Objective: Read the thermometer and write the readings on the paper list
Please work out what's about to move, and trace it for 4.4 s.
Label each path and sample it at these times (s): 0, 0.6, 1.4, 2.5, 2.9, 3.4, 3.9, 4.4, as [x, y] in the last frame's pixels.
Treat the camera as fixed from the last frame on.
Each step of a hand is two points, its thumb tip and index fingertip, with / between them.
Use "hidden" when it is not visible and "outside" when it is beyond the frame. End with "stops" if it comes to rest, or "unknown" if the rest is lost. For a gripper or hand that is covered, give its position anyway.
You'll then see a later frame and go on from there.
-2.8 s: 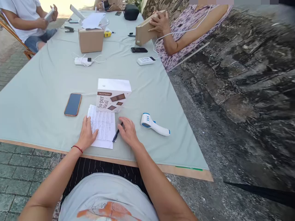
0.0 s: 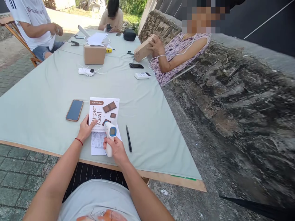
white Super Meal box: [104, 114] [104, 114] [102, 113] [105, 97] [106, 100] stops
white and blue infrared thermometer: [110, 136] [110, 135] [124, 133] [139, 127] [142, 132] stops
black pen: [129, 139] [129, 139] [129, 139] [129, 139] [130, 135] [129, 131] [136, 142] [131, 140]
left hand: [97, 119]/[95, 115] [97, 121]/[95, 115] [97, 121]/[93, 114] [100, 106]/[96, 98] [96, 112]/[91, 106] [115, 154]/[114, 131] [115, 148]/[114, 133] unknown
right hand: [106, 138]/[106, 140] [106, 137]/[106, 139] [117, 136]/[118, 136] [134, 132]/[136, 129] [130, 133]/[126, 127] [126, 128]/[125, 124] [121, 136]/[122, 136] [119, 138]/[119, 139]

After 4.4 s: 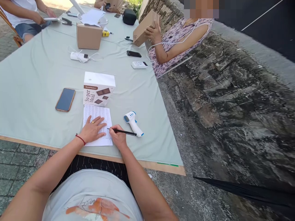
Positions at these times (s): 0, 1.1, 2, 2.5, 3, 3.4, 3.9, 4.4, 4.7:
white Super Meal box: [98, 89] [98, 89] [98, 89] [98, 89] [96, 86] [93, 83] [97, 96] stops
white and blue infrared thermometer: [133, 123] [133, 123] [133, 123] [133, 123] [131, 120] [128, 112] [103, 117] stops
black pen: [122, 131] [121, 131] [122, 135] [126, 121] stops
right hand: [110, 129]/[110, 130] [111, 129]/[111, 131] [117, 125]/[115, 123] [121, 123]/[111, 118] [127, 125]/[131, 121] [124, 115]/[125, 113] [100, 118]/[100, 120] [98, 118]/[99, 120] [98, 118]/[97, 118]

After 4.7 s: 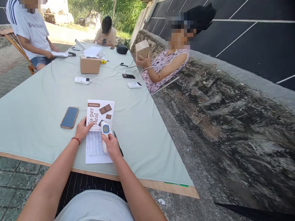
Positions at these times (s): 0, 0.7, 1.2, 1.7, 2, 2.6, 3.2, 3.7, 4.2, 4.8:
white Super Meal box: [100, 115] [100, 115] [100, 112] [97, 104] [100, 105] stops
white and blue infrared thermometer: [105, 134] [128, 135] [140, 135] [136, 137] [139, 142] stops
black pen: [118, 144] [118, 144] [118, 144] [118, 144] [118, 144] [130, 148] [131, 148] [127, 149] stops
left hand: [94, 121]/[91, 119] [93, 121]/[91, 117] [93, 119]/[90, 113] [92, 113]/[88, 106] [97, 128]/[95, 119] [110, 151]/[107, 139] [109, 147]/[107, 139] stops
right hand: [101, 134]/[101, 135] [119, 138]/[118, 134] [130, 138]/[129, 133] [132, 140]/[137, 136] [122, 139]/[123, 135] [123, 143]/[122, 139] [116, 146]/[115, 146] [114, 147]/[113, 148] stops

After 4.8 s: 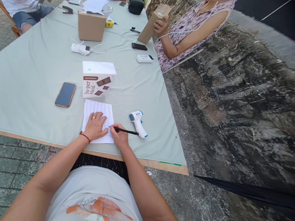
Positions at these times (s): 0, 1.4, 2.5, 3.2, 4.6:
black pen: [124, 130] [127, 133] [118, 134] [115, 134] [115, 126]
left hand: [106, 128]/[106, 120] [106, 128]/[105, 119] [104, 143]/[105, 120] [102, 141]/[105, 122] unknown
right hand: [112, 128]/[111, 128] [116, 125]/[115, 124] [115, 124]/[113, 119] [114, 125]/[112, 120] [131, 124]/[136, 120]

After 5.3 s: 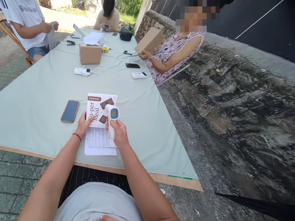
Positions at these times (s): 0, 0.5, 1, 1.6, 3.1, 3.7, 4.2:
white Super Meal box: [101, 110] [101, 111] [101, 111] [101, 110] [99, 100] stops
white and blue infrared thermometer: [112, 119] [108, 116] [107, 117] [116, 126] [137, 135] stops
black pen: hidden hidden hidden hidden [120, 141] [129, 128] [124, 129]
left hand: [94, 116]/[92, 112] [95, 117]/[92, 113] [95, 118]/[92, 113] [96, 118]/[91, 112] [94, 112]/[85, 102] [110, 133]/[110, 128] [110, 132]/[109, 127]
right hand: [110, 120]/[107, 121] [106, 116]/[105, 119] [105, 117]/[104, 120] [112, 128]/[110, 128] [119, 132]/[116, 125] [120, 125]/[116, 125] [113, 129]/[113, 129]

